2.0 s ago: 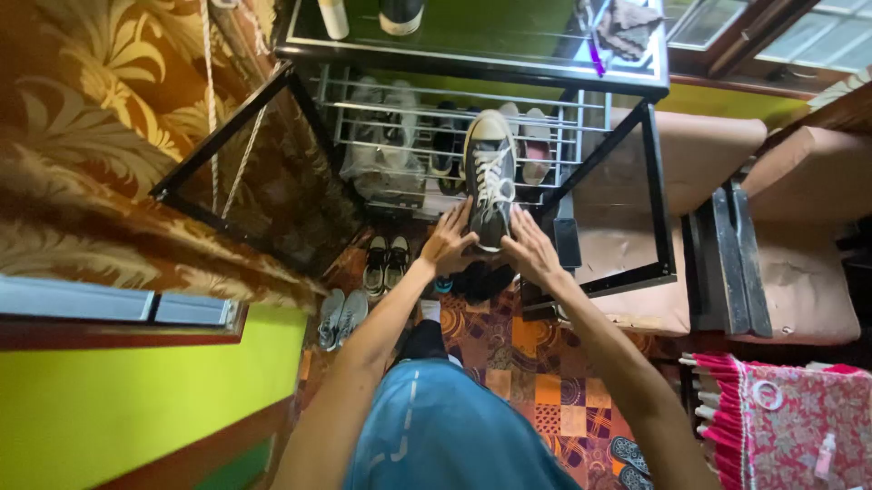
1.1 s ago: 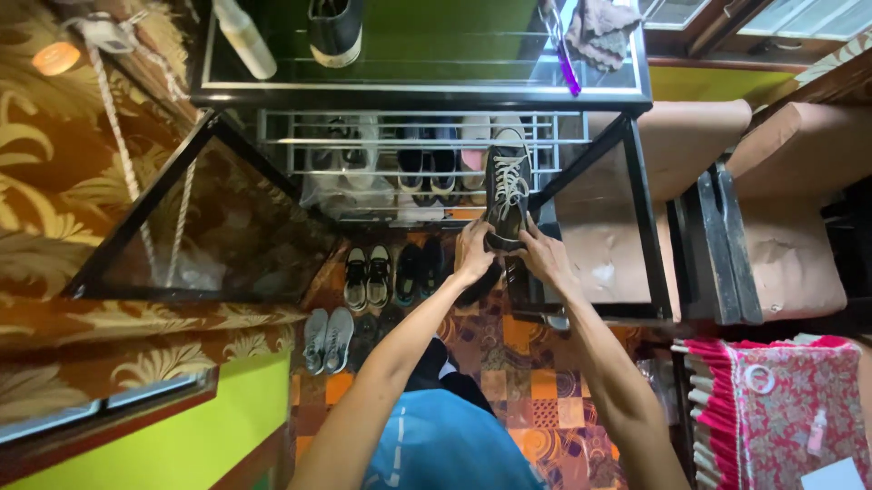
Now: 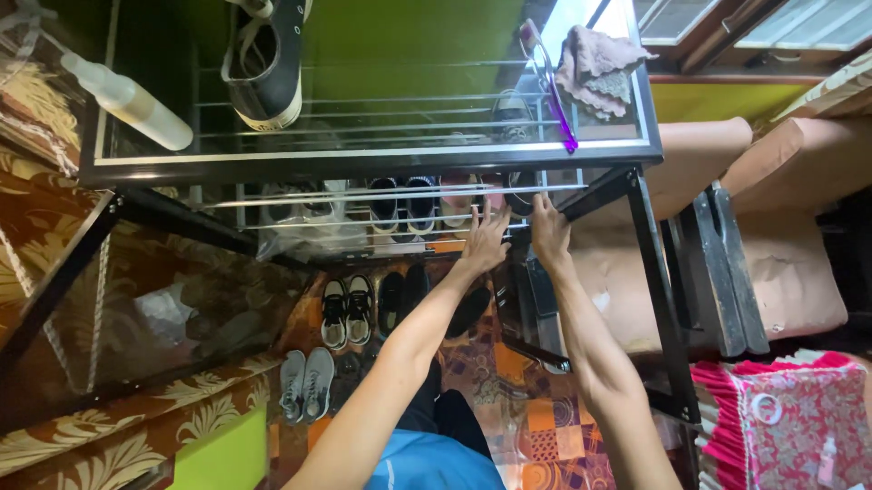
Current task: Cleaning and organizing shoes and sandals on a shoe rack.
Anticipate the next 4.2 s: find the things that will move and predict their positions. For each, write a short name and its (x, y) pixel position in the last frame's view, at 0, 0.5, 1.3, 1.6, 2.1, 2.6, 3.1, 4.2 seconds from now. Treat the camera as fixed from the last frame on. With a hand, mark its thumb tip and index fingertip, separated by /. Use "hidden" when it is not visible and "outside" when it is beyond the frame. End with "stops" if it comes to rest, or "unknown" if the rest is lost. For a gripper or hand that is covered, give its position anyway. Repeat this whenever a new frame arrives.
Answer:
black canvas sneaker with white laces: (266, 57) (266, 57) (266, 57) (266, 57) (291, 34) (370, 89) (384, 82) (463, 294)
left hand: (510, 247)/(508, 205) (511, 250)/(512, 207) (342, 218)/(311, 206) (280, 156)/(226, 133) (305, 115)/(279, 87) (373, 190)/(355, 147) (374, 191)/(357, 132) (449, 389)/(444, 380)
right hand: (535, 211)/(536, 206) (542, 216)/(540, 196) (463, 227)/(453, 220) (377, 185)/(359, 168) (375, 166)/(346, 121) (410, 191)/(391, 140) (398, 191)/(408, 149) (483, 381)/(483, 377)

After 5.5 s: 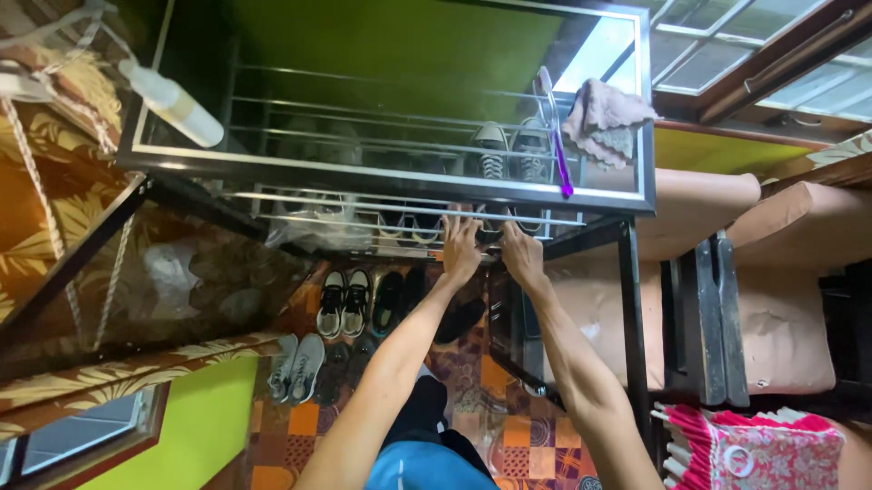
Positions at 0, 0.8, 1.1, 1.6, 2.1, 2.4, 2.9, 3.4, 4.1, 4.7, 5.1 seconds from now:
dark leather sandal: (360, 365) (360, 365) (360, 365) (360, 365) (360, 365) (360, 365) (360, 365) (360, 365) (381, 372) (382, 354) (387, 368)
left hand: (478, 240)/(480, 225) (477, 241)/(477, 215) (476, 237)/(480, 208) (454, 285)/(450, 257) (395, 379)/(389, 351) (371, 428)/(365, 401) (367, 447)/(368, 423) (364, 404)/(367, 390) (375, 378)/(372, 365) (382, 362)/(376, 351) (385, 376)/(382, 366)
right hand: (504, 238)/(504, 225) (499, 240)/(500, 220) (496, 239)/(503, 214) (500, 312)/(500, 286) (464, 418)/(458, 392) (443, 468)/(434, 441) (418, 462)/(407, 438) (391, 409)/(384, 394) (386, 386)/(390, 370) (386, 366)/(393, 353) (394, 382)/(400, 367)

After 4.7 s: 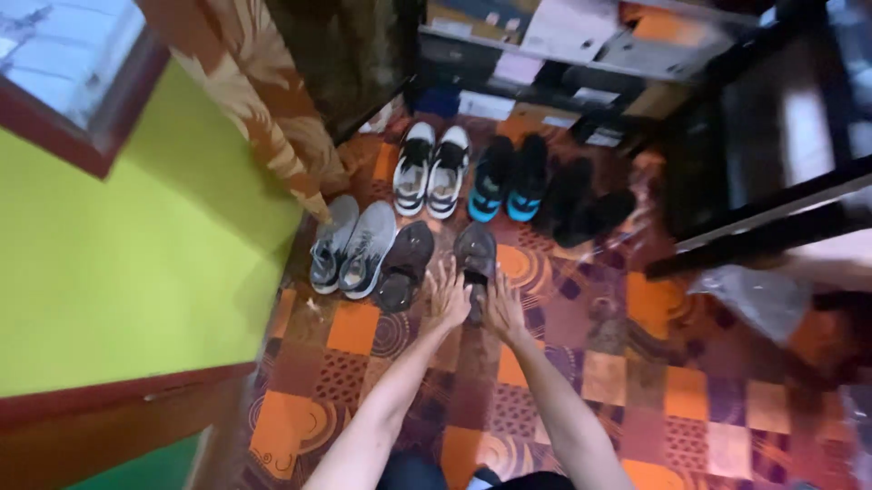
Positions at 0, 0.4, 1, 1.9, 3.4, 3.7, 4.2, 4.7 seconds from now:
dark leather sandal: (474, 269) (521, 235) outside outside outside hidden hidden hidden
left hand: (470, 289)/(460, 271) (503, 271)/(498, 250) outside outside outside outside outside outside
right hand: (478, 297)/(492, 275) (532, 272)/(547, 240) outside outside outside outside outside outside

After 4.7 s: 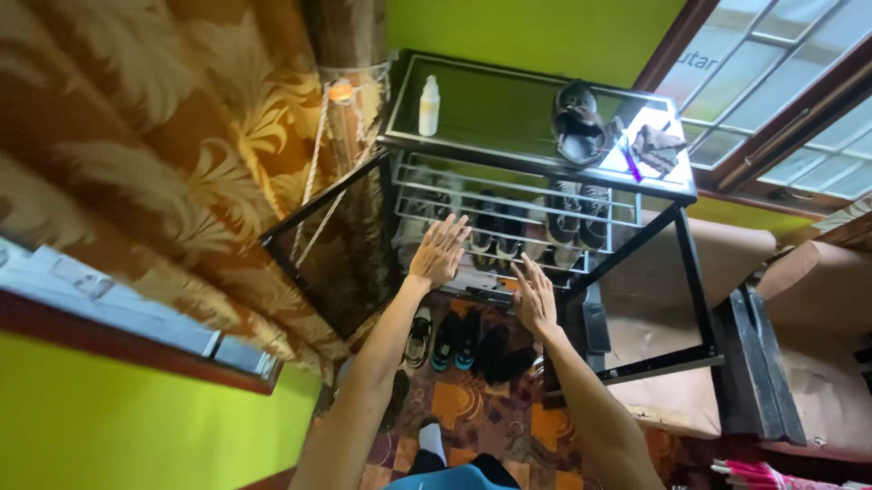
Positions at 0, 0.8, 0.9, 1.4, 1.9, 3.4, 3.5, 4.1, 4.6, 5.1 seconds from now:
dark leather sandal: (396, 395) (396, 395) (396, 395) (396, 395) (396, 395) (405, 418) (405, 415) (409, 407) (433, 358) (491, 270)
left hand: (461, 249)/(468, 225) (357, 391)/(348, 370) (353, 400)/(342, 384) (386, 463)/(399, 443) (390, 438)/(390, 434) (401, 415)/(403, 401) (400, 415)/(403, 400) (401, 411)/(407, 395) (427, 366)/(426, 348) (479, 285)/(479, 250)
right hand: (517, 291)/(513, 262) (470, 472)/(468, 437) (468, 480)/(464, 443) (440, 482)/(434, 454) (404, 454)/(407, 431) (412, 430)/(420, 409) (412, 427)/(419, 406) (413, 417)/(423, 400) (441, 372)/(451, 350) (498, 295)/(515, 264)

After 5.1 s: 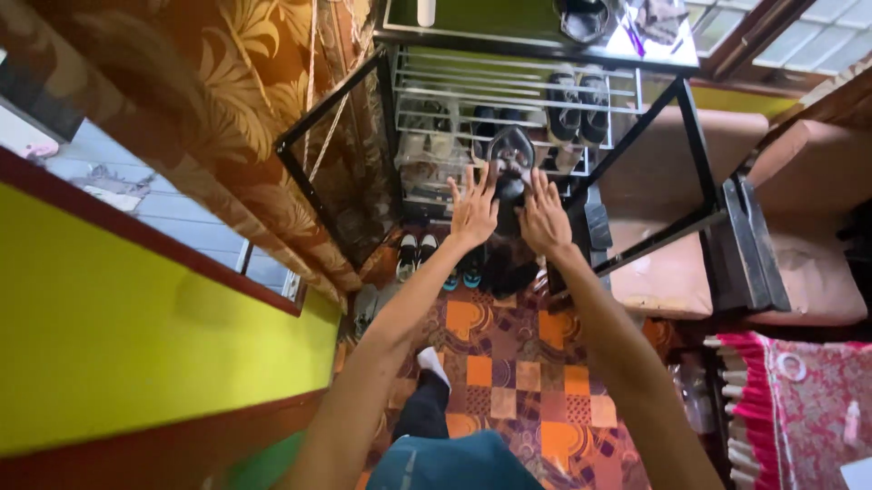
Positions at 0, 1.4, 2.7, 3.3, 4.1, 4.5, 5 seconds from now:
dark leather sandal: (510, 180) (516, 36) stops
small white spray bottle: (426, 11) (426, 11) (426, 11) (426, 11) (466, 21) (477, 24) (468, 46)
left hand: (498, 202)/(494, 166) (506, 56)/(495, 25) (501, 51)/(495, 38) (427, 33)/(390, 24) outside/(467, 30) (498, 10)/(481, 52) (512, 43)/(484, 68)
right hand: (517, 207)/(531, 173) (532, 61)/(534, 36) (549, 65)/(555, 30) (551, 66)/(556, 32) (549, 67)/(553, 37) (552, 67)/(557, 40) (554, 70)/(560, 41)

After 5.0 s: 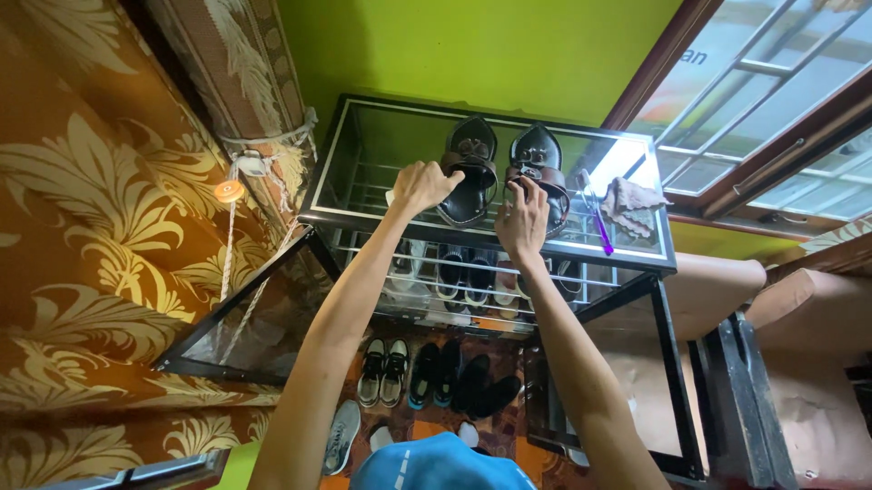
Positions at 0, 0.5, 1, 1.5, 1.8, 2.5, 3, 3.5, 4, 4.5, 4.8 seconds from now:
small white spray bottle: (406, 193) (420, 196) (491, 206) (473, 203) (398, 195) (394, 180) (372, 174) (372, 166) (365, 172) (352, 175) (352, 175)
left hand: (463, 175)/(435, 194) (479, 170)/(453, 199) (557, 190)/(527, 193) (539, 179)/(508, 196) (459, 166)/(430, 182) (422, 142)/(411, 177) (370, 142)/(386, 162) (395, 150)/(375, 148) (382, 171)/(352, 161) (389, 184)/(334, 181) (459, 188)/(464, 172)
right hand: (505, 207)/(511, 181) (540, 199)/(539, 183) (577, 208)/(582, 194) (576, 208)/(579, 195) (570, 207)/(574, 194) stops

